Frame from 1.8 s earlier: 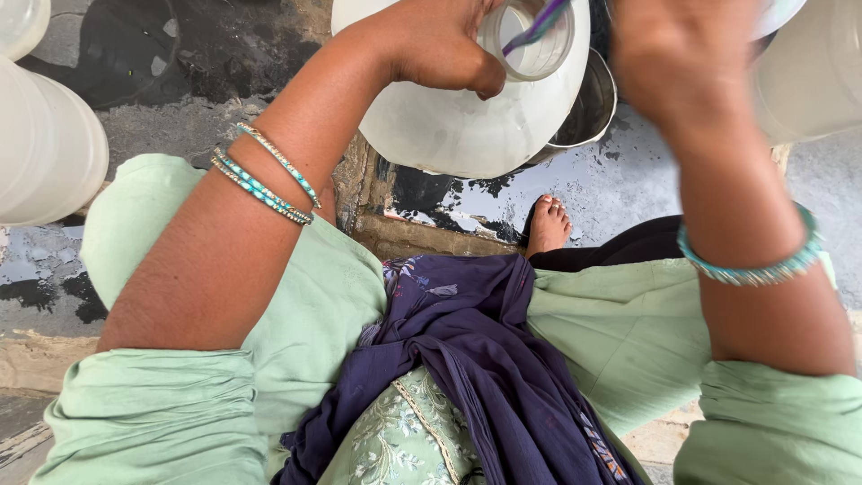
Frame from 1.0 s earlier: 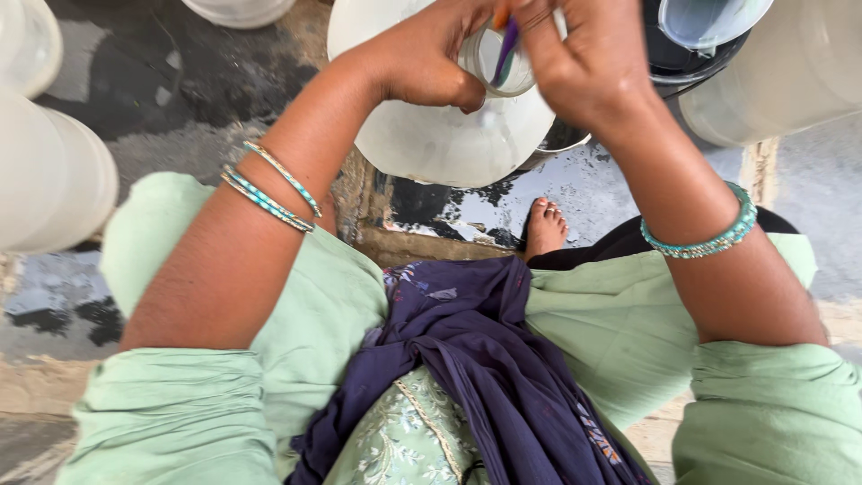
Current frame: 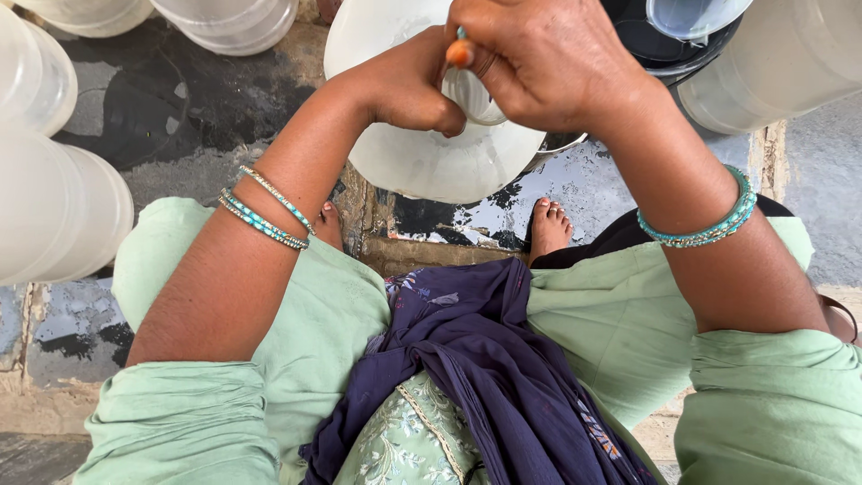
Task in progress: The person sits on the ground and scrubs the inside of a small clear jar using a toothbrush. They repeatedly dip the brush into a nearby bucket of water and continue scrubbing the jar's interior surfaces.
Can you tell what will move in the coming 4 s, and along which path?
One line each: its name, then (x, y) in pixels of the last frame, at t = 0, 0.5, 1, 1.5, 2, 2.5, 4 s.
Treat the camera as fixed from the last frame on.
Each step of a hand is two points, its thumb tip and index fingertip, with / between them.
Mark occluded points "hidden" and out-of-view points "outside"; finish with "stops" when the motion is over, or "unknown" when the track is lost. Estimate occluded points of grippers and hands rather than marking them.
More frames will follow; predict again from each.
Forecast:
purple and teal toothbrush: (462, 38) (468, 44) (470, 46) (530, 10) (512, 4) (492, 32) (516, 20)
large translucent plastic water jug: (439, 102) (433, 98) (435, 94) (425, 85) (422, 80) (425, 74) (442, 82)
left hand: (446, 128)/(474, 78) (443, 114)/(496, 28) (443, 115)/(496, 31) (435, 112)/(483, 38) (431, 105)/(483, 34) (491, 89)/outside (435, 108)/(474, 20)
right hand: (467, 50)/(480, 49) outside/(479, 5) outside/(479, 19) outside outside outside outside

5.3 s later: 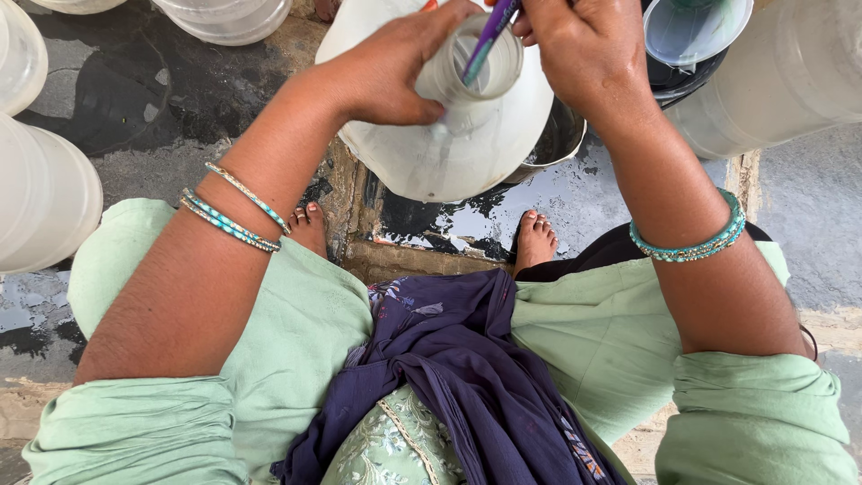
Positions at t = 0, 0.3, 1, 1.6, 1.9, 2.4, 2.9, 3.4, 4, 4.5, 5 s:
purple and teal toothbrush: (488, 38) (485, 46) (490, 63) (497, 64) (495, 68) (454, 56) (458, 47) (454, 49) (473, 44) (455, 47) (489, 24)
large translucent plastic water jug: (438, 97) (438, 99) (441, 100) (445, 93) (445, 94) (403, 98) (403, 98) (390, 95) (392, 87) (395, 78) (405, 83)
left hand: (431, 114)/(471, 18) (432, 114)/outside (440, 124)/(485, 35) (440, 123)/(473, 8) (444, 121)/(478, 11) (455, 108)/(446, 12) (467, 114)/outside (457, 109)/outside (453, 123)/(484, 13) (430, 97)/outside (426, 88)/(467, 23)
right hand: outside outside/(492, 2) outside/(496, 29) (509, 12)/(506, 46) (504, 12)/(494, 40) (465, 6)/(459, 32) outside/(474, 18) outside/(468, 16) outside/(487, 7) outside/(459, 13) outside

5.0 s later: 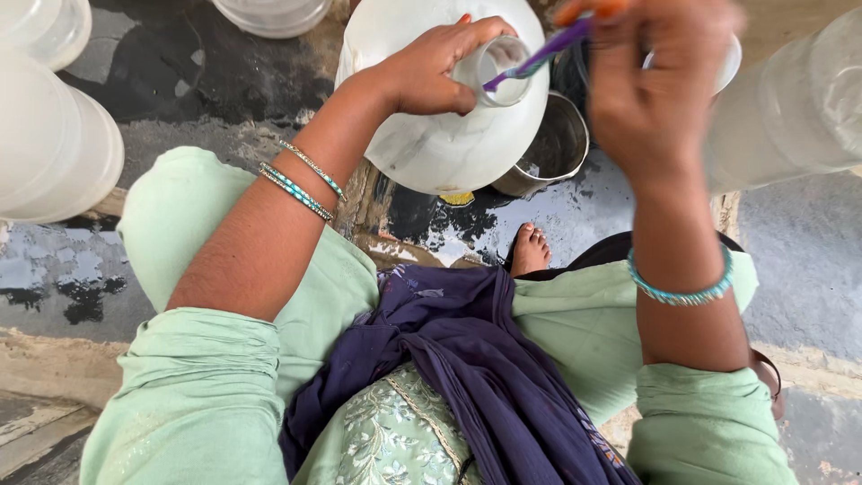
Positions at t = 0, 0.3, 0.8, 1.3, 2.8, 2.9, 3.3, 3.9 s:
purple and teal toothbrush: (548, 51) (513, 61) (502, 74) (519, 70) hidden hidden (524, 59) (516, 73)
left hand: (463, 102)/(508, 50) (464, 113)/(512, 50) (460, 109)/(507, 53) (461, 115)/(511, 58) (471, 122)/(508, 67) (472, 123)/(517, 65) (471, 118)/(515, 54) (470, 127)/(523, 64)
right hand: (610, 8)/(579, 33) (550, 0)/(534, 26) (514, 26)/(511, 40) (539, 33)/(535, 43) (515, 64)/(526, 59) (519, 61)/(526, 59) outside/(539, 35) (532, 17)/(532, 41)

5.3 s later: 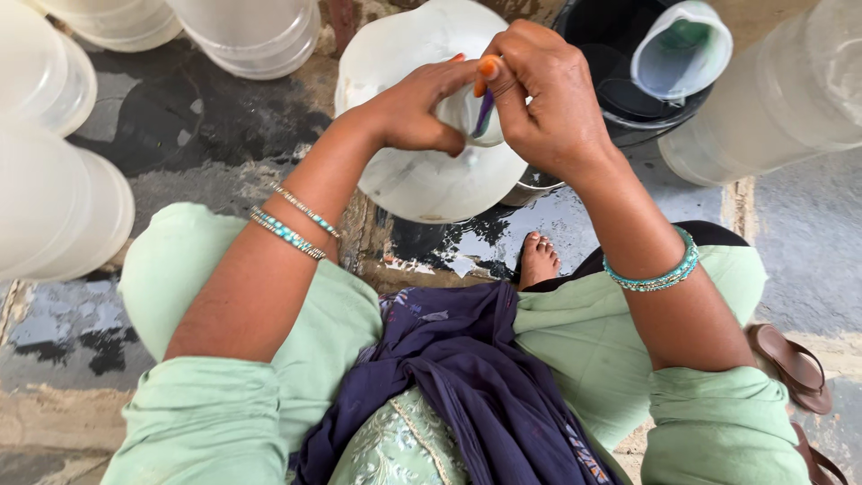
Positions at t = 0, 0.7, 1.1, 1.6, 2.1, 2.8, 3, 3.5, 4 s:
purple and teal toothbrush: (485, 108) (509, 103) (512, 106) (509, 105) (497, 105) (523, 61) (538, 62) (534, 92) (542, 124)
left hand: (459, 148)/(502, 68) (456, 142)/(507, 71) (452, 142)/(502, 75) (452, 142)/(490, 82) (486, 149)/(490, 75) (444, 44)/(487, 70) (449, 42)/(483, 58) (449, 39)/(480, 56) (471, 57)/(488, 90)
right hand: (488, 54)/(500, 79) (521, 33)/(522, 67) (526, 47)/(526, 78) (542, 72)/(529, 82) (515, 67)/(515, 72) (554, 32)/(539, 32) (582, 29)/(565, 41) (571, 86)/(560, 80) (563, 130)/(574, 116)

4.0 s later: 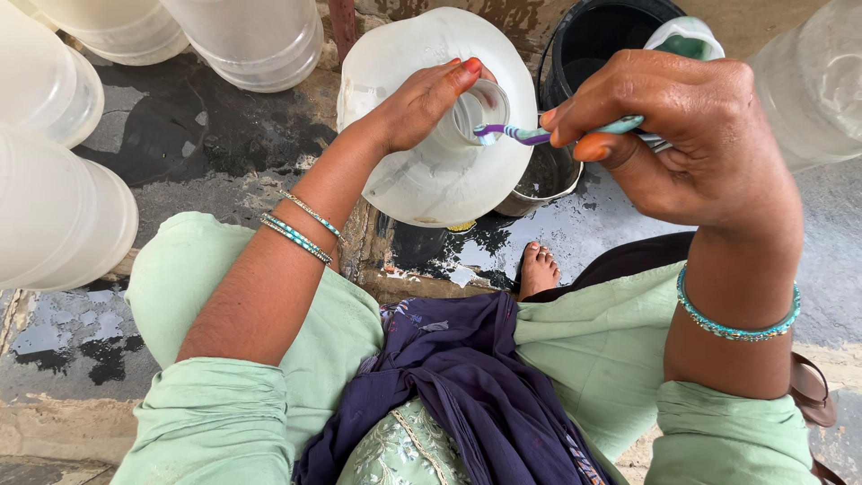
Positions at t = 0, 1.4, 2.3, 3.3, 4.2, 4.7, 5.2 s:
purple and teal toothbrush: (541, 135) (501, 105) (496, 122) (494, 139) (488, 107) (495, 101) (502, 91)
large translucent plastic water jug: (438, 121) (448, 124) (450, 129) (448, 140) (452, 140) (453, 127) (451, 122)
left hand: (472, 67)/(489, 99) (481, 155)/(504, 66) (459, 153)/(498, 92) (466, 178)/(513, 106) (474, 172)/(497, 119) (469, 161)/(508, 90) (460, 153)/(502, 83)
right hand: (563, 141)/(574, 127) (522, 81)/(497, 90) (507, 86)/(496, 107) (496, 102)/(497, 120) (491, 122)/(493, 114) (509, 44)/(501, 75) (525, 42)/(512, 70)

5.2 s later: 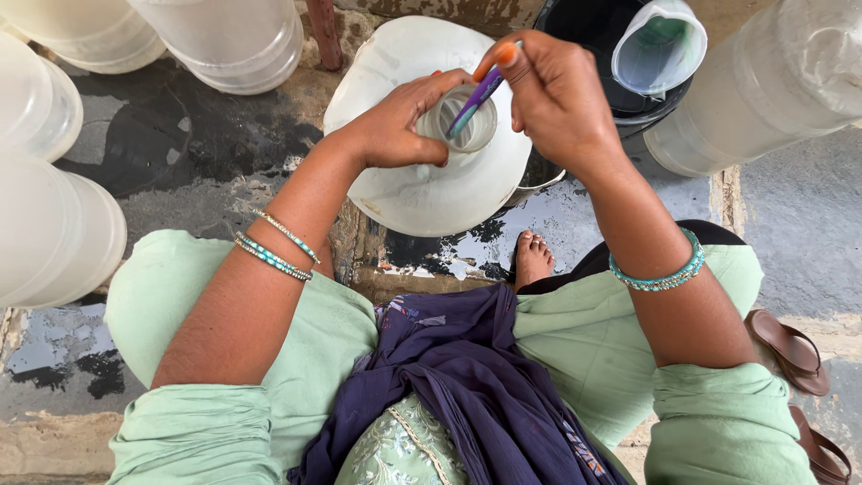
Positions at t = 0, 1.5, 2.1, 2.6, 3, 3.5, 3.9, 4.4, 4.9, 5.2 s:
purple and teal toothbrush: (477, 98) (484, 99) (474, 111) (472, 103) (480, 90) (470, 104) (483, 88) (494, 94) (493, 109) (508, 94)
left hand: (441, 160)/(478, 88) (440, 157)/(473, 89) (474, 152)/(474, 90) (478, 149)/(470, 77) (481, 130)/(445, 54) (458, 154)/(471, 62) (436, 188)/(464, 64) (433, 190)/(464, 66) (428, 159)/(464, 72) (420, 166)/(465, 75)
right hand: (495, 49)/(485, 76) (497, 49)/(505, 76) (486, 68)/(489, 89) (483, 65)/(488, 82) (507, 45)/(485, 70) (495, 72)/(475, 84) (485, 62)/(492, 61) (516, 44)/(506, 65) (505, 67)/(507, 91) (545, 41)/(532, 71)

